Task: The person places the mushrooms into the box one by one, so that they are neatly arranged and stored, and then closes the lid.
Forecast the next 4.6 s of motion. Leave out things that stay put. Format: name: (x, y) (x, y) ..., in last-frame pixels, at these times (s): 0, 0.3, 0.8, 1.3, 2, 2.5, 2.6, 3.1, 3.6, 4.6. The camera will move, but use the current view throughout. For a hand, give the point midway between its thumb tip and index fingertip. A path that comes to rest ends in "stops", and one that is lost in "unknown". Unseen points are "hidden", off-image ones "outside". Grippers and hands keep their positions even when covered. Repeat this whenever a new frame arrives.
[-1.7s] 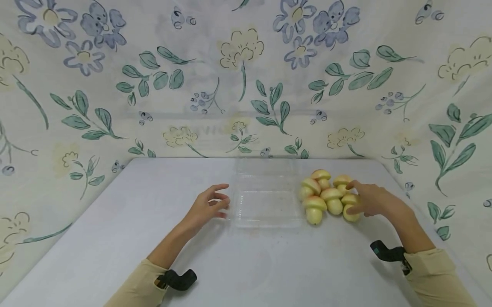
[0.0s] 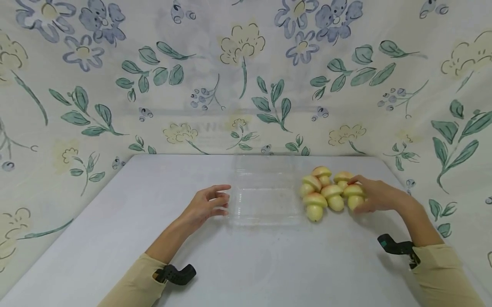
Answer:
pale yellow toy mushroom: (355, 197) (355, 192) (350, 186) (336, 188) (323, 189) (307, 185) (303, 184) (286, 181) (273, 182) (246, 188)
right hand: (336, 197) (336, 191) (332, 187) (317, 188) (305, 190) (289, 187) (285, 186) (269, 183) (256, 183) (230, 189)

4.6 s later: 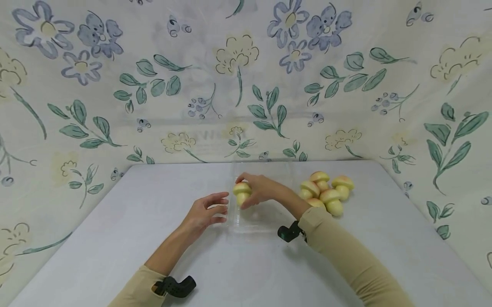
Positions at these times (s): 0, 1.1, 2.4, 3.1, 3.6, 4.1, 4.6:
right hand: (227, 195) (234, 191) (280, 182) (311, 183) (316, 187) (317, 193) (314, 199)

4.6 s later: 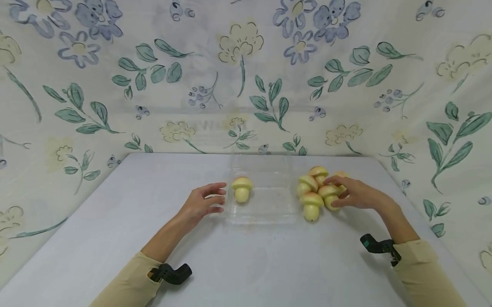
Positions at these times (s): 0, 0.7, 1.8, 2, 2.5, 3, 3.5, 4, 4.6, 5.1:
pale yellow toy mushroom: (330, 197) (330, 197) (330, 199) (331, 198) (332, 195) (330, 188) (326, 182) (316, 183) (296, 177) (283, 177)
right hand: (313, 194) (313, 198) (312, 199) (312, 199) (314, 196) (312, 189) (309, 184) (299, 184) (279, 178) (266, 179)

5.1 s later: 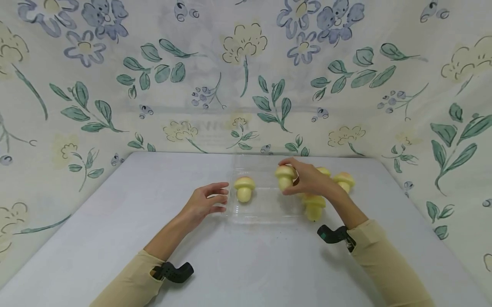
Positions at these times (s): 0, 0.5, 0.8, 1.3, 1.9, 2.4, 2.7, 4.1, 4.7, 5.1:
pale yellow toy mushroom: (285, 177) (272, 185) (267, 187) stops
right hand: (268, 179) (256, 185) (251, 186) (250, 188) (252, 186) (252, 184) (253, 184) (283, 182) (294, 188) (294, 192)

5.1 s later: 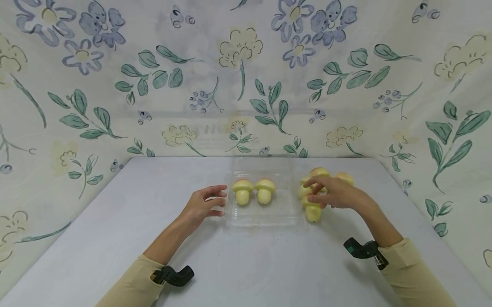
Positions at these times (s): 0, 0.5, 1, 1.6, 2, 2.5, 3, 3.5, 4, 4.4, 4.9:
pale yellow toy mushroom: (313, 210) (312, 208) (311, 207) (311, 207) (311, 206) (311, 206) (312, 204) (313, 198) (312, 190) (306, 185) (300, 186)
right hand: (293, 193) (294, 204) (294, 205) (293, 205) (293, 205) (294, 205) (295, 203) (296, 197) (294, 189) (288, 184) (282, 185)

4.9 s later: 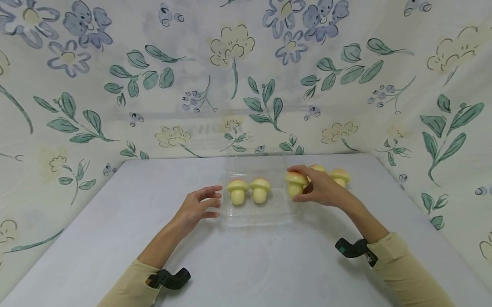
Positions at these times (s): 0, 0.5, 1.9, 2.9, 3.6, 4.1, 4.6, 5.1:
pale yellow toy mushroom: (296, 184) (287, 183) (277, 186) stops
right hand: (278, 184) (269, 182) (260, 183) (262, 183) (263, 182) (267, 180) (279, 177) (302, 174)

